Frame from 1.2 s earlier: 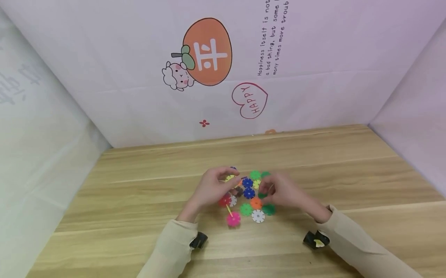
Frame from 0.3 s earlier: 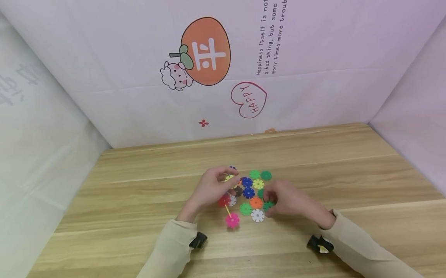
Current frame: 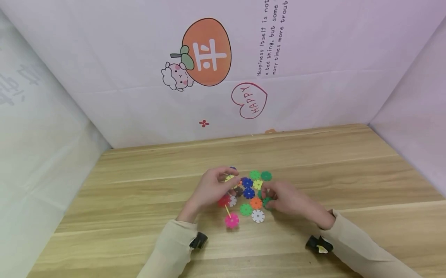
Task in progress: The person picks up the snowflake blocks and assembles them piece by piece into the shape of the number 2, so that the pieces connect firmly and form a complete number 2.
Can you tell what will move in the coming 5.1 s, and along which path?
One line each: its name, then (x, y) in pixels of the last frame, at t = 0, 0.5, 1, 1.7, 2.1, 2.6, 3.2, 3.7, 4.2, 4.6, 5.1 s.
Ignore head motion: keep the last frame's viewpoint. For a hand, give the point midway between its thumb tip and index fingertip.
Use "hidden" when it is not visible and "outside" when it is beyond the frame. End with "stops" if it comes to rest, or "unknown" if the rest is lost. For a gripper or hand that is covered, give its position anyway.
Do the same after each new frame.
green snowflake block: (267, 202) (256, 186) (252, 176) (250, 177) (248, 177) (247, 177) (247, 177) (245, 176) (244, 177) stops
right hand: (269, 204) (259, 186) (256, 173) (255, 174) (254, 175) (252, 175) stops

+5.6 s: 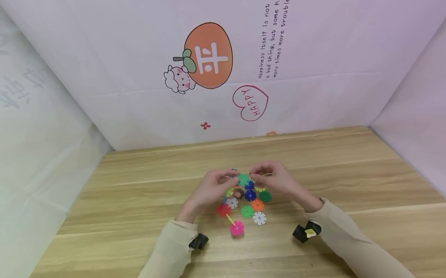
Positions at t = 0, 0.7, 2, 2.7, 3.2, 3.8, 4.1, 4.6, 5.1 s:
dark green snowflake block: (265, 197) (264, 196) (256, 192) (251, 182) (248, 180) (248, 180) (248, 179) stops
right hand: (255, 176) (267, 196) (262, 191) (257, 182) (254, 181) (252, 181) (252, 180) (252, 179) (251, 174)

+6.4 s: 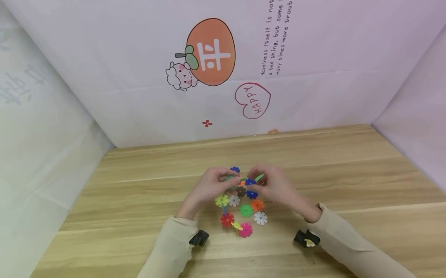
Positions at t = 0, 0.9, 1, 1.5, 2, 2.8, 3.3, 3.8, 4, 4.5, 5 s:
green snowflake block: (229, 181) (231, 188) (230, 188) (230, 188) (231, 188) (229, 182) (228, 179) (227, 177) (227, 178) (230, 179) (231, 191)
orange snowflake block: (257, 205) (257, 204) (256, 204) (258, 202) (256, 190) (251, 179) (248, 178) (247, 176) (248, 177) (248, 178) (246, 180)
right hand: (252, 185) (262, 207) (262, 208) (263, 204) (261, 188) (257, 177) (255, 176) stops

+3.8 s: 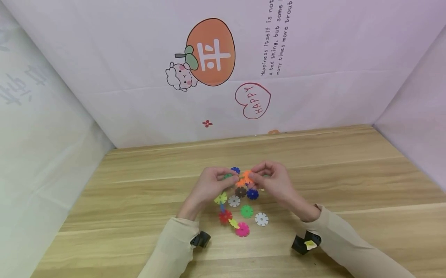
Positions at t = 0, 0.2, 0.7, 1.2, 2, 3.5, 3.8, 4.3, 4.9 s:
multicolored snowflake block chain: (222, 208) (222, 209) (225, 211) (226, 216) (219, 216) stops
green snowflake block: (227, 178) (227, 178) (230, 180) (231, 192) (224, 192) stops
orange snowflake block: (247, 176) (248, 177) (248, 178) (246, 180) (239, 180) stops
white snowflake block: (261, 219) (261, 219) (261, 219) (261, 219) (261, 219) (260, 213) (256, 198) (252, 178) (251, 179)
right hand: (255, 176) (255, 176) (256, 177) (253, 177) (256, 185) (261, 215) (259, 196) (255, 178) (255, 179)

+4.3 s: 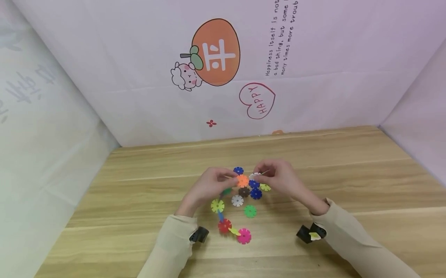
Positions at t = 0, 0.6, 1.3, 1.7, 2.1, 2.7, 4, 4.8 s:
right hand: (258, 178) (258, 179) (258, 180) (258, 180) (257, 181) (258, 182) (275, 174) (278, 175)

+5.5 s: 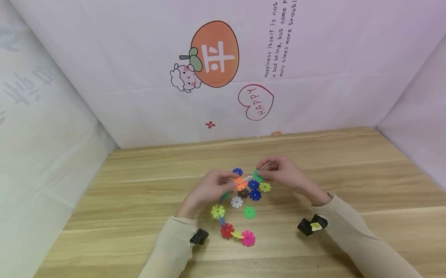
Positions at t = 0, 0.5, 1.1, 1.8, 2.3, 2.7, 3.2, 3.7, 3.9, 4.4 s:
multicolored snowflake block chain: (220, 217) (224, 220) (233, 231) (232, 234) (227, 232) (228, 232) stops
green snowflake block: (225, 196) (228, 199) (231, 210) (229, 213) stops
orange snowflake block: (240, 184) (244, 186) (244, 197) (242, 199) stops
white snowflake block: (249, 178) (252, 181) (249, 187) (248, 188) (248, 188) (248, 187) (247, 187) (244, 187) (244, 187) hidden
green snowflake block: (258, 175) (258, 177) (254, 180) (252, 182) (251, 183) stops
left hand: (243, 181) (248, 185) (253, 191) (252, 192) (252, 188) (253, 186) (253, 186) (249, 185) stops
right hand: (263, 172) (262, 173) (258, 178) (257, 180) (256, 180) (255, 180) (254, 177) (260, 170) (263, 175) (268, 187)

